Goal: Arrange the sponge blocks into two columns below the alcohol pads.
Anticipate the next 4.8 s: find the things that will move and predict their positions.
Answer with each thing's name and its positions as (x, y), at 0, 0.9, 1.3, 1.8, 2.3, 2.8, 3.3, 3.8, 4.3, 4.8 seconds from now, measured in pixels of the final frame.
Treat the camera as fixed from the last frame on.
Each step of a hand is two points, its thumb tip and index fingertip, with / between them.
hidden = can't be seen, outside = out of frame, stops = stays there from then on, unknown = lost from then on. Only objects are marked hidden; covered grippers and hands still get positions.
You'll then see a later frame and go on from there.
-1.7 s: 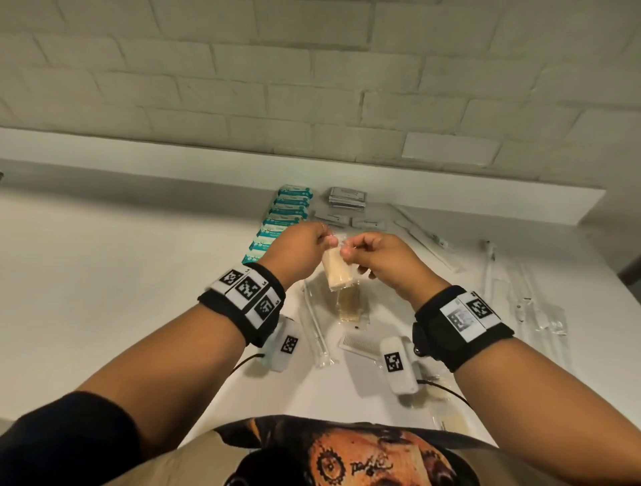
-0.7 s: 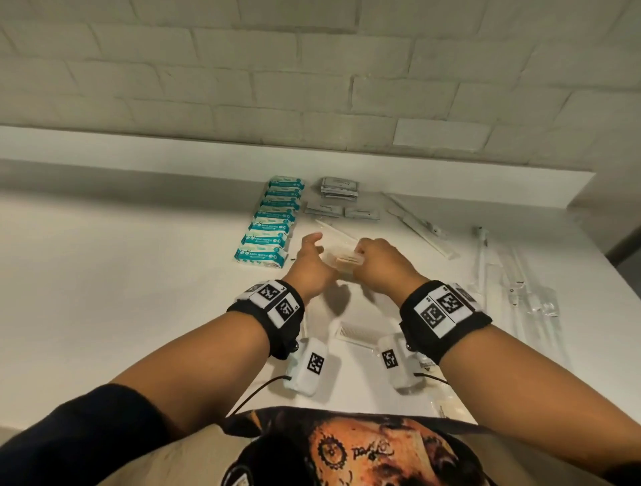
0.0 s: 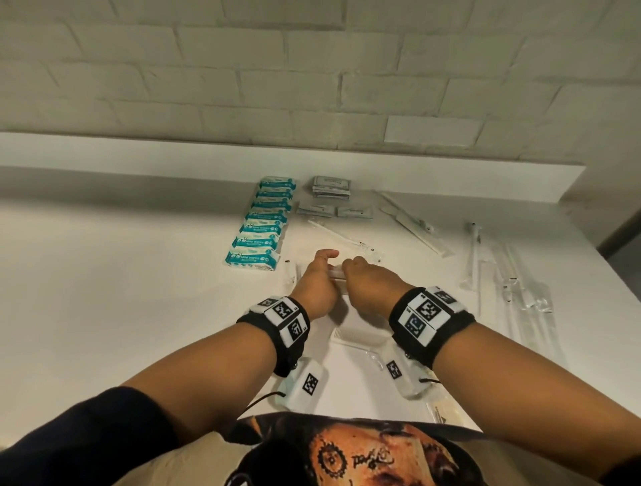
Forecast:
wrapped beige sponge block: (337, 271) (367, 232) (320, 228) (314, 233) (313, 234) (307, 230) stops
wrapped beige sponge block: hidden (458, 338) (458, 338) (458, 338) (458, 338) (458, 338) (458, 338) (471, 346) (459, 420) (531, 327)
wrapped beige sponge block: hidden (420, 373) (420, 373) (420, 373) (420, 373) (420, 373) (420, 373) (436, 372) (358, 337) (421, 323)
long wrapped white swab: (290, 275) (290, 275) (290, 275) (290, 275) (290, 275) (290, 275) (330, 311) (392, 344) (392, 344) hidden
long wrapped white swab: (344, 240) (373, 275) (386, 291) (386, 291) (386, 291) (386, 291) (386, 291) (386, 291) (386, 291) hidden
long wrapped white swab: (406, 211) (406, 211) (406, 211) (406, 211) (406, 211) (403, 205) (413, 263) (438, 294) (438, 294) hidden
clear-wrapped white comb: (417, 233) (417, 233) (417, 233) (417, 233) (417, 233) (410, 250) (401, 274) (457, 317) (457, 317) hidden
left hand: (334, 287)/(335, 256) (369, 303)/(369, 272) (309, 215)/(306, 219) (311, 222)/(304, 223) (303, 224)/(302, 224) (309, 242)/(314, 236) (332, 332)/(338, 305) (438, 395)/(428, 356) (365, 338)/(339, 323) (437, 324)/(413, 320)
right hand: (359, 293)/(347, 275) (372, 229)/(378, 220) (319, 229)/(322, 227) (319, 236)/(318, 238) (313, 240)/(315, 241) (419, 230)/(416, 218) (449, 301)/(421, 285) (492, 371)/(487, 353) (482, 433)/(455, 404) (536, 345)/(535, 336)

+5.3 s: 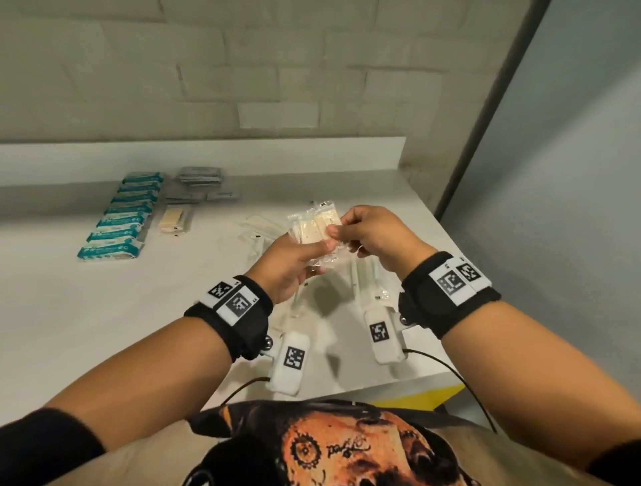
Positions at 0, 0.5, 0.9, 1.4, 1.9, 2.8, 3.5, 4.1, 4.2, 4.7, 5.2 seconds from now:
wrapped beige sponge block: (327, 222) (279, 222) (228, 221) (164, 252) (154, 294) (141, 310) (141, 310) (141, 310) (141, 310) hidden hidden
wrapped beige sponge block: hidden hidden hidden hidden (93, 252) (107, 251) (137, 302) (137, 302) (137, 302) hidden hidden
wrapped beige sponge block: (307, 230) (244, 217) (199, 217) (147, 236) (77, 244) (89, 235) (87, 259) (109, 244) (119, 251) (161, 299) (155, 271)
left hand: (335, 242)/(336, 231) (274, 221)/(277, 214) (230, 221)/(231, 213) (176, 246)/(178, 231) (92, 242)/(105, 228) (115, 241)/(112, 226) (80, 243)/(99, 239) (105, 239)/(102, 230) (114, 247)/(113, 236) (155, 295)/(155, 309) (154, 291)/(152, 275)
right hand: (326, 230)/(342, 229) (297, 211)/(289, 199) (246, 223)/(250, 225) (175, 232)/(179, 230) (163, 272)/(172, 273) (117, 231)/(118, 222) (133, 248)/(147, 249) (117, 229)/(121, 229) (124, 235)/(132, 236) (161, 281)/(182, 287) (168, 284)/(171, 278)

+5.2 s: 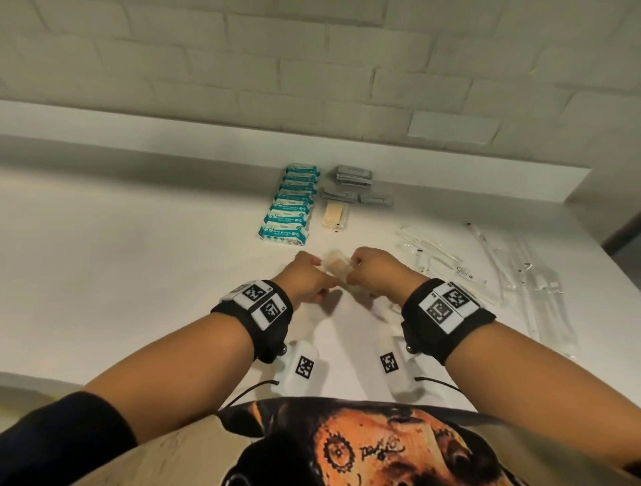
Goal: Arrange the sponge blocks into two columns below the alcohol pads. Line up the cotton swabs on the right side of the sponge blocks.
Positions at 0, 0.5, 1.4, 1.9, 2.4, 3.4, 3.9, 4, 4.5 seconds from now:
wrapped beige sponge block: (339, 267) (341, 277) (369, 233) (361, 220) stops
long wrapped white swab: hidden hidden hidden hidden hidden hidden (470, 295) (472, 293) (498, 260)
long wrapped white swab: hidden hidden hidden hidden hidden (452, 248) (537, 236) (554, 240) (544, 243)
left hand: (334, 285)/(328, 268) (339, 289)/(337, 247) (342, 208)/(349, 202) (333, 211)/(333, 217) (338, 202)/(346, 199) (417, 294)/(406, 283) (432, 283)/(448, 277) (445, 284)/(451, 277) (485, 268)/(469, 262)
right hand: (350, 282)/(350, 276) (351, 286)/(347, 273) (375, 239)/(382, 238) (369, 224)/(371, 222) (381, 199)/(387, 206) (472, 273)/(477, 257) (560, 270)/(553, 263) (571, 275)/(572, 271) (543, 264)/(557, 271)

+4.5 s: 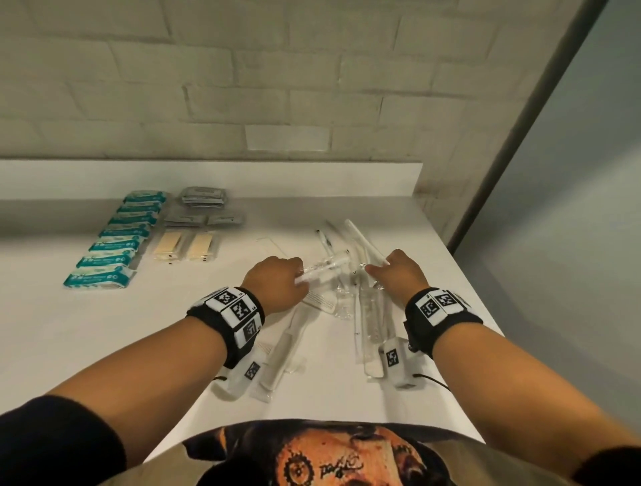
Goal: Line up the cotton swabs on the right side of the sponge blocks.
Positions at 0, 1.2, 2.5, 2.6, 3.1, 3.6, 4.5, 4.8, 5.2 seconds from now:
long wrapped white swab: (320, 270) (285, 284) (275, 246) (273, 248) (255, 237) (265, 225) (263, 217) stops
long wrapped white swab: (367, 243) (304, 268) (304, 238) (303, 236) (299, 248) (285, 228) (275, 217) stops
long wrapped white swab: hidden hidden hidden hidden (310, 222) (310, 222) (288, 166) (290, 222) (287, 219)
long wrapped white swab: hidden hidden hidden hidden hidden hidden (306, 223) (304, 217) (302, 210)
left hand: (307, 280)/(296, 275) (294, 288)/(284, 294) (270, 259)/(252, 253) (263, 264)/(252, 264) (264, 263)/(266, 251) (264, 250)/(267, 233) (281, 253)/(280, 220) (279, 256)/(279, 228) (281, 258)/(278, 231)
right hand: (366, 264)/(383, 267) (320, 299)/(307, 296) (310, 249)/(312, 239) (312, 245)/(313, 238) (305, 260)/(303, 253) (292, 250)/(289, 242) (305, 170)/(304, 177) (305, 221)/(294, 222) (294, 232)/(291, 225)

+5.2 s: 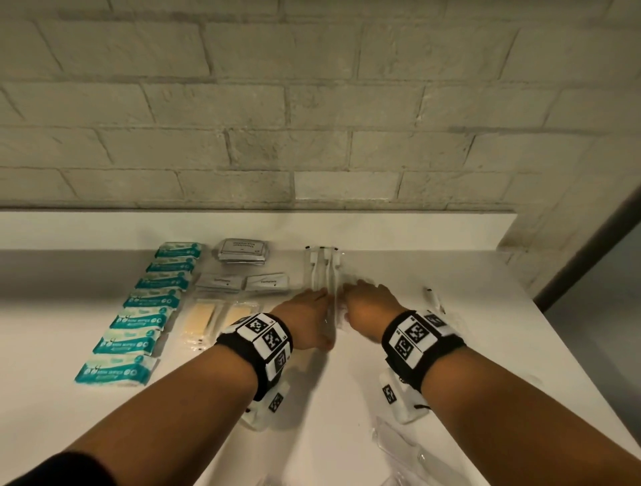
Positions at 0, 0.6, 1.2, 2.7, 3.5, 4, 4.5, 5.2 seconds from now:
long wrapped white swab: (359, 275) (353, 259) (344, 273) stops
long wrapped white swab: hidden hidden hidden (453, 312) (522, 405) (506, 387) (410, 363) (405, 294)
long wrapped white swab: hidden hidden hidden hidden (468, 421) (463, 408) (386, 392) (415, 338)
left hand: (335, 348)/(329, 303) (334, 345)/(343, 298) (335, 344)/(345, 300) (395, 369)/(395, 349) (459, 485)/(438, 464) (452, 450)/(443, 452) (381, 430)/(371, 436) (405, 306)/(403, 284)
right hand: (350, 308)/(345, 294) (376, 275)/(380, 270) (374, 284)/(360, 255) (455, 337)/(457, 339) (539, 462)/(566, 476) (526, 435)/(526, 443) (427, 422)/(416, 412) (415, 312)/(419, 315)

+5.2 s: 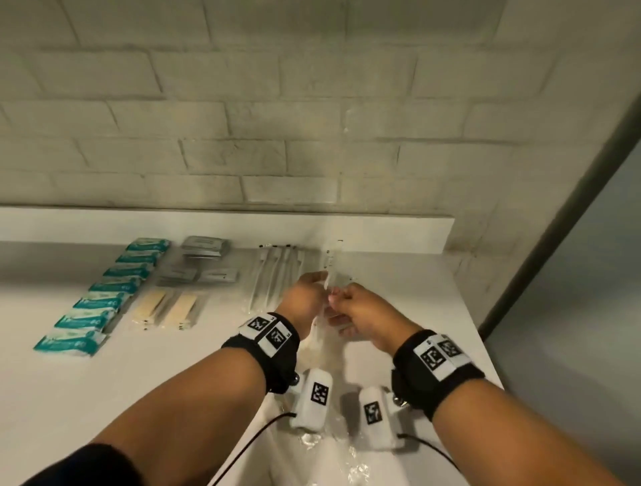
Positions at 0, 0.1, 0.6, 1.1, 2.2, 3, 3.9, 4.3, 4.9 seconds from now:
long wrapped white swab: (327, 286) (323, 288) (315, 278) (304, 267) stops
long wrapped white swab: (339, 327) (344, 322) (366, 296) (359, 288) (318, 270) (318, 270) (324, 264) (318, 265) (317, 266)
long wrapped white swab: hidden hidden hidden hidden hidden (348, 280) (341, 260) (341, 260) (350, 266)
left hand: (323, 296)/(329, 278) (320, 293)/(327, 274) (300, 305)/(306, 285) (305, 324)/(317, 296) (298, 324)/(322, 290) (302, 320)/(323, 293) (299, 322)/(311, 287) (302, 319)/(312, 283) (308, 322)/(326, 297)
right hand: (328, 301)/(332, 304) (323, 307)/(330, 300) (314, 305)/(318, 300) (364, 294)/(377, 298) (346, 285)/(356, 268) (359, 276)/(337, 277) (336, 288)/(339, 277) (322, 293)/(322, 289) (360, 289)/(367, 279)

